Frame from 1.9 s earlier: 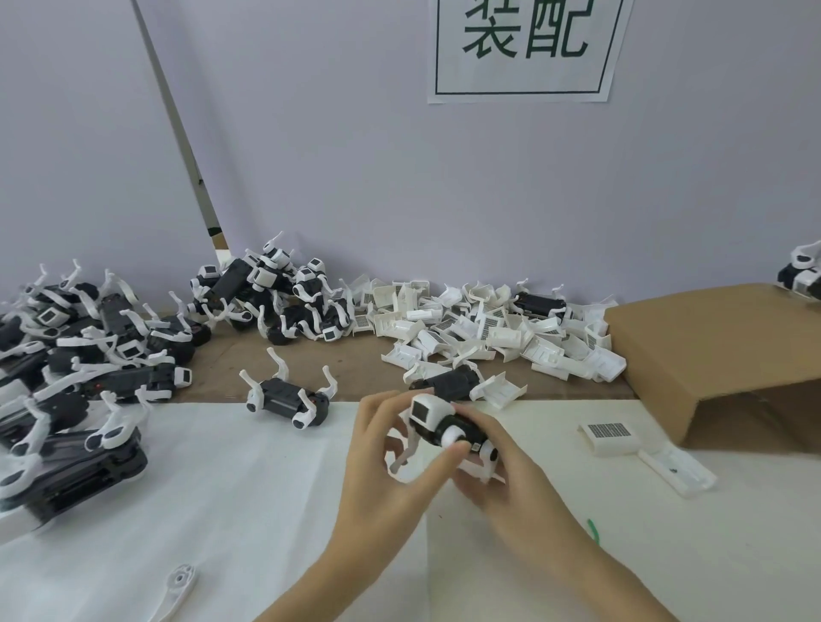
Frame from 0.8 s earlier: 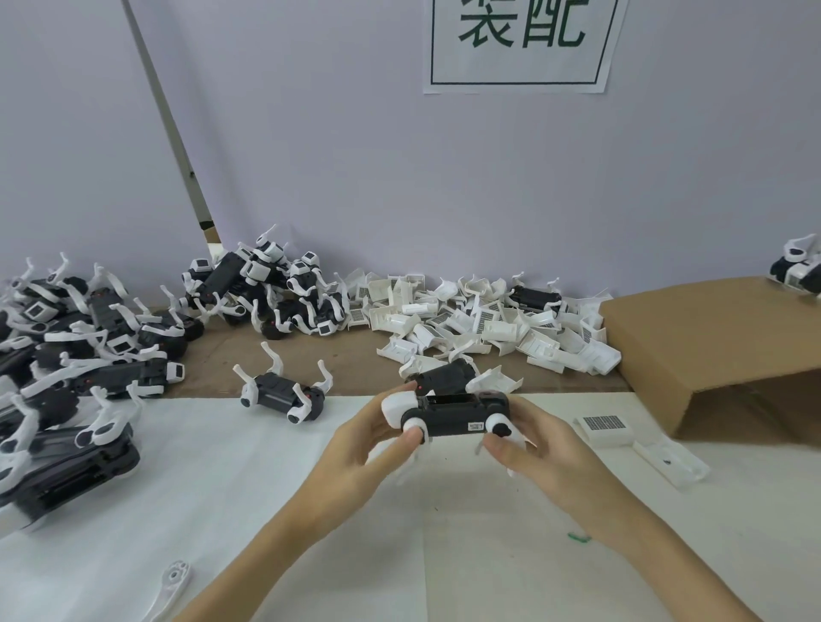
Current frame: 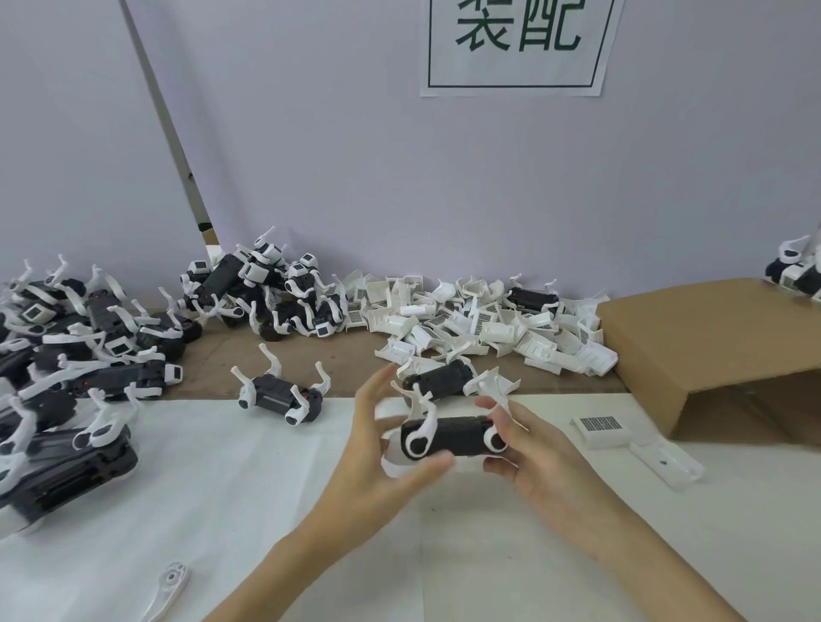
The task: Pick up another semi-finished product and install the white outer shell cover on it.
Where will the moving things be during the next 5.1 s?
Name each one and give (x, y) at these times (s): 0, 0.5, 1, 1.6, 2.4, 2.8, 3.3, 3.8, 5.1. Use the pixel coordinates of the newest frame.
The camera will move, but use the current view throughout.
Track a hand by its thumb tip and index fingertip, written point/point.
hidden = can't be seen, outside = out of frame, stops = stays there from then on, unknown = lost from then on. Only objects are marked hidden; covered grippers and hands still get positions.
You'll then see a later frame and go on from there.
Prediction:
black and white robot dog: (452, 436) (457, 437) (441, 429) (443, 433) (420, 425) (421, 426) (432, 436) (438, 448) (440, 454)
white shell cover: (491, 385) (491, 385) (491, 385) (491, 385) (493, 384) (499, 396) (486, 401) (460, 423) (441, 445)
left hand: (454, 464)/(408, 370) (455, 478)/(430, 379) (423, 454)/(421, 407) (463, 444)/(438, 420) (414, 424)/(388, 391) (415, 429)/(395, 415) (423, 442)/(406, 419) (447, 467)/(423, 419) (414, 422)/(427, 414)
right hand: (487, 407)/(467, 403) (494, 401)/(475, 434) (511, 405)/(476, 391) (480, 431)/(444, 439) (513, 396)/(490, 360) (508, 407)/(501, 404) (490, 401)/(499, 365) (465, 436)/(467, 393) (443, 467)/(433, 421)

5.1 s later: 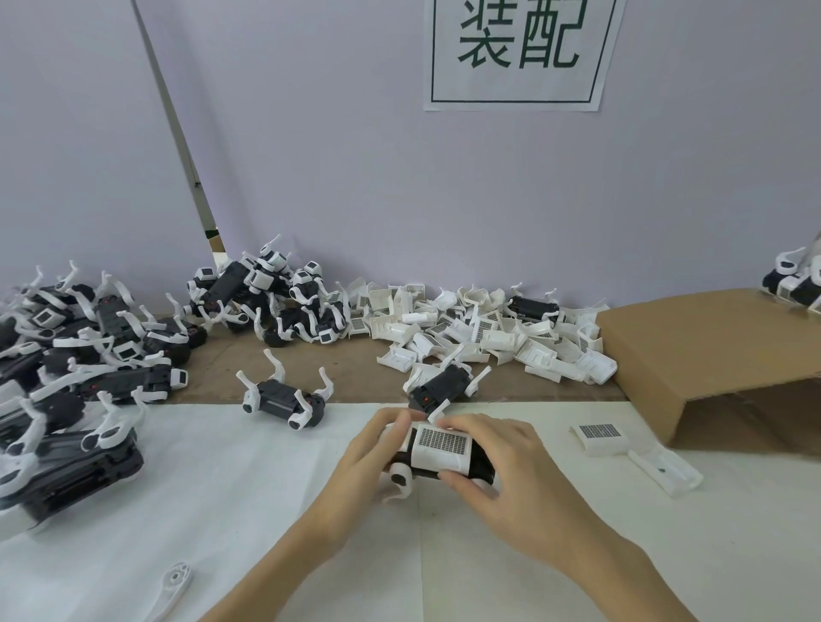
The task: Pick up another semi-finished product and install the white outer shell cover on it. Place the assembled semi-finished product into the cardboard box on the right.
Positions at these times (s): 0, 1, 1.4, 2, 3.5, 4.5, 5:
black and white robot dog: (440, 458) (441, 466) (442, 453) (448, 460) (466, 456) (591, 280) hidden
white shell cover: (441, 449) (442, 468) (444, 441) (457, 455) (480, 456) hidden hidden
left hand: (415, 426)/(428, 419) (437, 450)/(431, 412) (446, 462)/(437, 424) (448, 474)/(446, 424) (461, 463)/(448, 422) (392, 413)/(429, 438) (428, 442)/(441, 476)
right hand: (443, 471)/(434, 426) (451, 459)/(452, 466) (477, 441)/(451, 415) (452, 484)/(444, 426) (477, 471)/(452, 412) (635, 272)/(582, 285) (559, 341)/(535, 347)

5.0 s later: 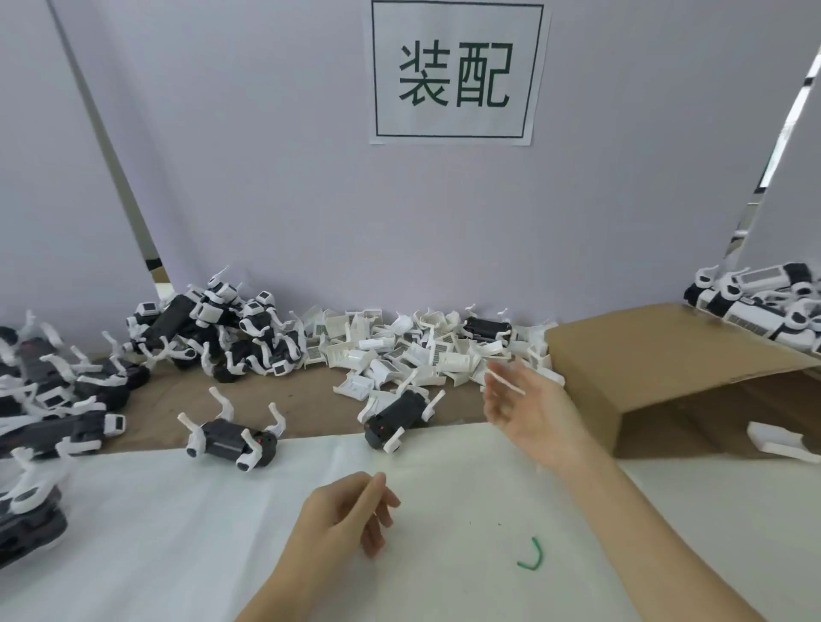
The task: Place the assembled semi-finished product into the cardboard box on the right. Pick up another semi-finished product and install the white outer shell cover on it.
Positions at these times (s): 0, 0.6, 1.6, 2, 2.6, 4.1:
black and white robot dog: (396, 418) (401, 413) (404, 465) (394, 473) (396, 477) (391, 465)
left hand: (381, 474)/(395, 508) (407, 429)/(379, 399) (370, 489)/(370, 427) (345, 448)/(382, 462) (390, 501)/(387, 456) (369, 487)/(369, 431)
right hand: (506, 363)/(484, 369) (477, 407)/(459, 412) (420, 497)/(429, 437) (454, 490)/(420, 415) (410, 482)/(429, 423) (410, 502)/(422, 426)

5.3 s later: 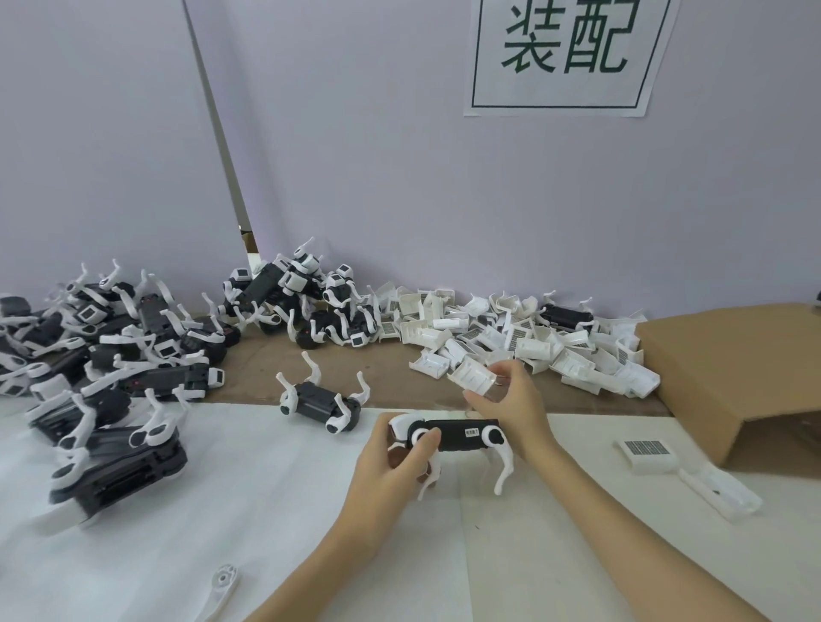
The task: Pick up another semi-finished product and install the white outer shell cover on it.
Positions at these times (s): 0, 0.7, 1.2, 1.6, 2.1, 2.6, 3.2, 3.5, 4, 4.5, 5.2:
black and white robot dog: (449, 435) (464, 440) (468, 444) (474, 450) (474, 452) (473, 459) (477, 468) (480, 468) (483, 476) (474, 459) (496, 455)
white shell cover: (473, 376) (526, 419) (544, 423) (552, 403) (484, 444) (478, 452) (483, 470) (488, 474) (489, 481) (474, 451) (483, 448)
left hand: (437, 433)/(434, 430) (448, 444)/(441, 435) (452, 451)/(445, 437) (456, 460)/(448, 434) (463, 460)/(450, 411) (472, 467)/(473, 435) (468, 449)/(467, 429) (473, 466)/(477, 444) (477, 453)/(478, 432) (479, 473)/(466, 441) (510, 478)/(493, 428)
right hand: (466, 394)/(486, 373) (533, 428)/(519, 434) (520, 432)/(529, 409) (524, 412)/(530, 403) (481, 472)/(468, 416) (484, 473)/(482, 428) (486, 491)/(477, 438) (484, 481)/(484, 456) (485, 470)/(478, 459) (508, 468)/(485, 434) (510, 484)/(491, 442)

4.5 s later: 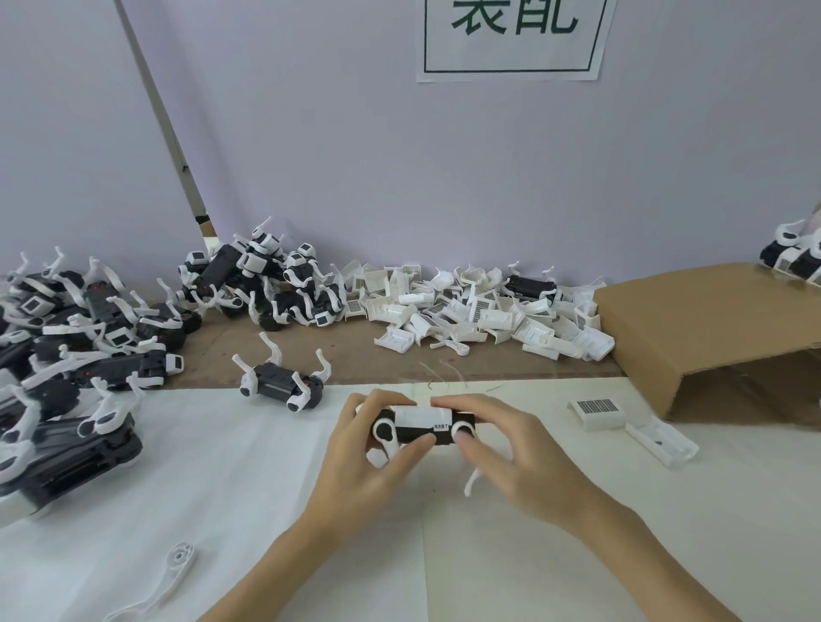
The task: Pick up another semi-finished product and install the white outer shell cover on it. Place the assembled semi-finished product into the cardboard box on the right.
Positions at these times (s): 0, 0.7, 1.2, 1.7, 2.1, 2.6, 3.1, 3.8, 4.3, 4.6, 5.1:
black and white robot dog: (425, 426) (446, 420) (429, 420) (432, 419) (422, 420) (428, 419) (794, 199) hidden hidden hidden hidden
black and white robot dog: (282, 385) (282, 385) (282, 385) (282, 385) (282, 385) (282, 385) (282, 385) (328, 369) (374, 398) (425, 405) (447, 412)
white shell cover: (422, 417) (432, 413) (438, 411) (434, 415) (427, 410) (430, 405) hidden hidden hidden hidden hidden
left hand: (429, 438)/(418, 409) (454, 440)/(440, 394) (414, 411)/(408, 394) (412, 444)/(412, 379) (408, 430)/(406, 392) (399, 410)/(393, 377) (402, 420)/(423, 437) (344, 390)/(339, 383) (419, 425)/(388, 406) (419, 413)/(412, 395) (436, 418)/(409, 360)
right hand: (457, 432)/(436, 401) (465, 448)/(444, 409) (444, 445)/(443, 383) (447, 452)/(453, 373) (467, 409)/(450, 404) (468, 397)/(461, 418) (664, 246)/(602, 257) (519, 355)/(497, 354) (508, 383)/(486, 379) (489, 392)/(473, 388) (478, 384)/(448, 390)

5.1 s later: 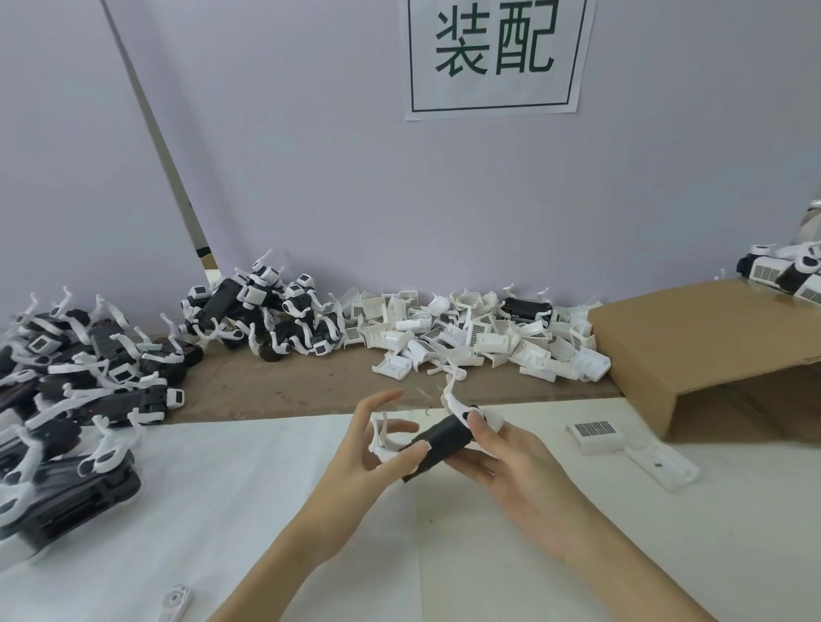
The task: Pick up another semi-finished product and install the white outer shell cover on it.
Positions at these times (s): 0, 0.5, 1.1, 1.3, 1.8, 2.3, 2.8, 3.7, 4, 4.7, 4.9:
black and white robot dog: (437, 441) (437, 434) (438, 430) (437, 428) (420, 421) (450, 432) (441, 438) (432, 433) (410, 432) (399, 434) (404, 436)
white shell cover: hidden hidden hidden hidden hidden hidden hidden (461, 359) (461, 359) (457, 368) (470, 379)
left hand: (429, 447)/(402, 389) (425, 465)/(406, 402) (408, 417)/(417, 415) (399, 414)/(411, 422) (417, 444)/(423, 417) (458, 482)/(440, 389) (389, 407)/(421, 410) (418, 454)/(404, 392) (385, 416)/(384, 416) stops
right hand: (469, 411)/(442, 418) (471, 443)/(458, 404) (467, 425)/(470, 382) (468, 421)/(464, 394) (462, 427)/(444, 398) (452, 456)/(445, 424) (451, 456)/(459, 421) (453, 463)/(456, 396) (460, 418)/(442, 442) (464, 374)/(468, 372) (467, 369)/(470, 371)

